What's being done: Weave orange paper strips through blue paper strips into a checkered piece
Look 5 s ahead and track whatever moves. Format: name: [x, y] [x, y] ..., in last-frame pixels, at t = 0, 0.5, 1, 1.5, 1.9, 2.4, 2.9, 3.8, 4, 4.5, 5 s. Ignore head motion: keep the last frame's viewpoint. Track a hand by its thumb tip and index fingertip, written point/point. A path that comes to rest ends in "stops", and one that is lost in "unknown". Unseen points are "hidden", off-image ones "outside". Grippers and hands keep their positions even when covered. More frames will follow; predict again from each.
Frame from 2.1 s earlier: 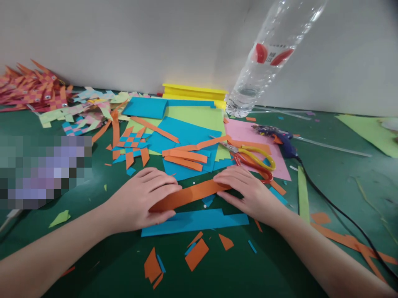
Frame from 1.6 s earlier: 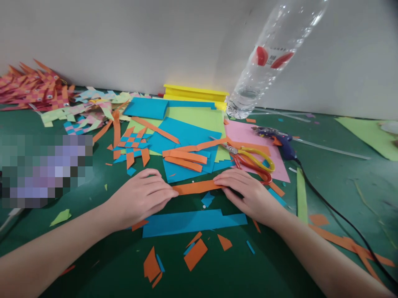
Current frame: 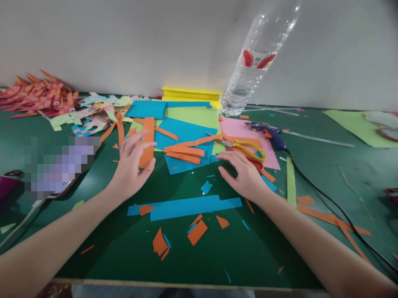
blue paper strip: [174, 204] [174, 204] [174, 204] [178, 205] [181, 207] [180, 207] [178, 198] [176, 198] [176, 198] [177, 197] [187, 196]
blue paper strip: [196, 209] [196, 209] [196, 209] [196, 214] [198, 215] [198, 217] [200, 221] stops
folded narrow orange paper strip: [185, 151] [183, 151] [189, 167] [183, 165] stops
folded narrow orange paper strip: [183, 157] [183, 159] [188, 174] [187, 174] [188, 175] [187, 174] [185, 172] [185, 173] [185, 173] [186, 173] [189, 174]
left hand: [153, 159]/[157, 148] [170, 182]/[179, 171] [173, 187]/[183, 173] [174, 204]/[185, 186] [174, 202]/[186, 184] [175, 207]/[186, 181] [174, 192]/[181, 174] [171, 200]/[181, 175] [171, 200]/[181, 174] [172, 199]/[182, 173] [180, 200]/[187, 174]
right hand: [221, 167]/[215, 160] [200, 177]/[196, 159] [205, 192]/[196, 172] [209, 211]/[203, 193] [209, 202]/[202, 188] [210, 219]/[199, 190] [210, 206]/[202, 186] [217, 178]/[220, 186] [217, 179]/[214, 183] [211, 203]/[210, 197] [202, 212]/[198, 199]

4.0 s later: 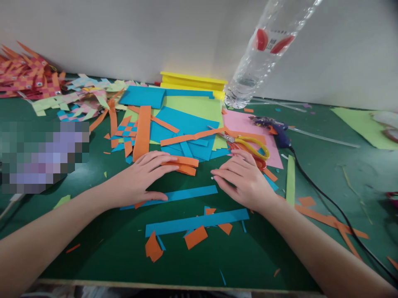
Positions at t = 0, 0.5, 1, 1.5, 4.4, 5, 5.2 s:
blue paper strip: [172, 196] [173, 196] [184, 194] [178, 206] [139, 165] [172, 195] [162, 225]
blue paper strip: [198, 222] [198, 222] [198, 222] [187, 225] [213, 205] stops
left hand: [167, 197]/[179, 170] [168, 195]/[179, 169] [176, 198]/[186, 170] [179, 195]/[182, 200] [151, 168]/[156, 166] [164, 179]/[174, 179] [163, 177]/[170, 177]
right hand: [217, 177]/[214, 180] [210, 203]/[209, 196] [200, 212]/[196, 197] [190, 215]/[186, 200] [217, 169]/[215, 149] [214, 173]/[211, 157] [215, 173]/[211, 157]

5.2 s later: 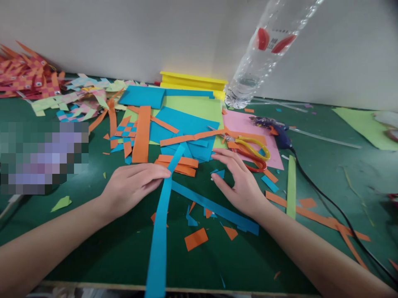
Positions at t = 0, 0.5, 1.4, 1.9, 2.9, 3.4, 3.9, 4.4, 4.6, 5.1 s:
blue paper strip: [160, 228] [174, 204] [189, 198] [183, 173] [163, 175] [169, 171] [171, 174] [181, 190] [188, 193] [188, 181]
left hand: [162, 178]/[169, 178] [161, 173]/[166, 175] [164, 181]/[157, 180] [160, 170]/[165, 169] [152, 174]/[158, 178] [158, 170]/[160, 172] [160, 170]/[166, 166] [168, 184]/[179, 182] [168, 186]/[178, 183] [168, 179]/[170, 173]
right hand: [214, 174]/[210, 158] [213, 175]/[209, 160] [214, 175]/[209, 159] [214, 175]/[208, 159] [214, 176]/[207, 159] [214, 176]/[207, 159] [214, 176]/[207, 160] [201, 204]/[199, 187] [207, 192]/[204, 194] [210, 184]/[210, 187]

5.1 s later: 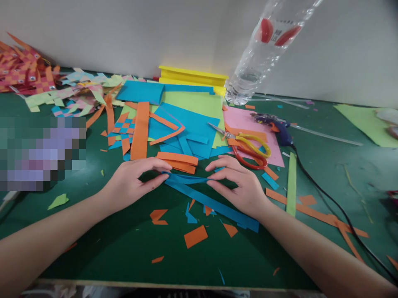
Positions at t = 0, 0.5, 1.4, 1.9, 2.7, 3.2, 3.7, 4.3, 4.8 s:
left hand: [167, 176]/[169, 170] [170, 185]/[171, 173] [168, 183]/[166, 183] [170, 180]/[168, 178] [168, 179]/[169, 174] [167, 178]/[168, 173] [167, 177]/[166, 173] [167, 176]/[164, 176] [167, 174]/[164, 175]

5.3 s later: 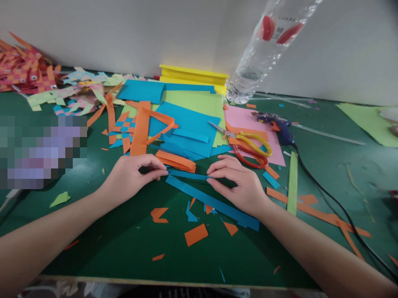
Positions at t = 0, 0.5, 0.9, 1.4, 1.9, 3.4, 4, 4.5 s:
blue paper strip: [188, 175] [188, 175] [189, 175] [190, 181] [208, 170] [220, 152] [221, 162] [219, 160]
folded narrow orange paper strip: [177, 157] [177, 157] [177, 157] [177, 157] [177, 159] [154, 158] [140, 165] [142, 165]
left hand: [167, 171]/[163, 175] [168, 172]/[163, 176] [167, 172]/[165, 173] [167, 174]/[170, 174] [165, 171]/[176, 166] [151, 153]/[144, 141] [143, 144]/[149, 152] [141, 143]/[146, 147]
right hand: [209, 179]/[209, 183] [209, 179]/[208, 182] [213, 177]/[210, 180] [215, 182]/[212, 184] [231, 171]/[229, 170] [236, 158]/[240, 160] [242, 162]/[240, 176] [240, 161]/[244, 182]

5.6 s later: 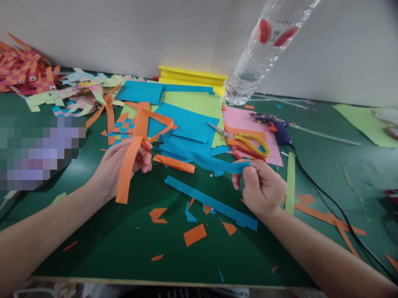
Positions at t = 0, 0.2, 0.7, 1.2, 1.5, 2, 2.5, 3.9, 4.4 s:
blue paper strip: [218, 166] [213, 170] [221, 147] [214, 157] [213, 170] [219, 162] [210, 168] stops
folded narrow orange paper strip: [131, 161] [124, 161] [137, 157] [136, 149] [138, 149] [137, 147] [137, 148] [153, 154] [146, 153]
left hand: [142, 144]/[149, 150] [133, 135]/[149, 149] [136, 145]/[147, 147] [135, 144]/[143, 143] [136, 149]/[142, 143] [132, 146]/[143, 139] [137, 145]/[144, 140] [147, 156]/[154, 145] [145, 154]/[155, 146]
right hand: [242, 167]/[235, 180] [232, 170]/[226, 172] [235, 169]/[234, 154] [233, 169]/[228, 161] [226, 173]/[227, 169] [230, 170]/[235, 164] [228, 173]/[240, 180] [230, 170]/[226, 166] [225, 173]/[230, 174]

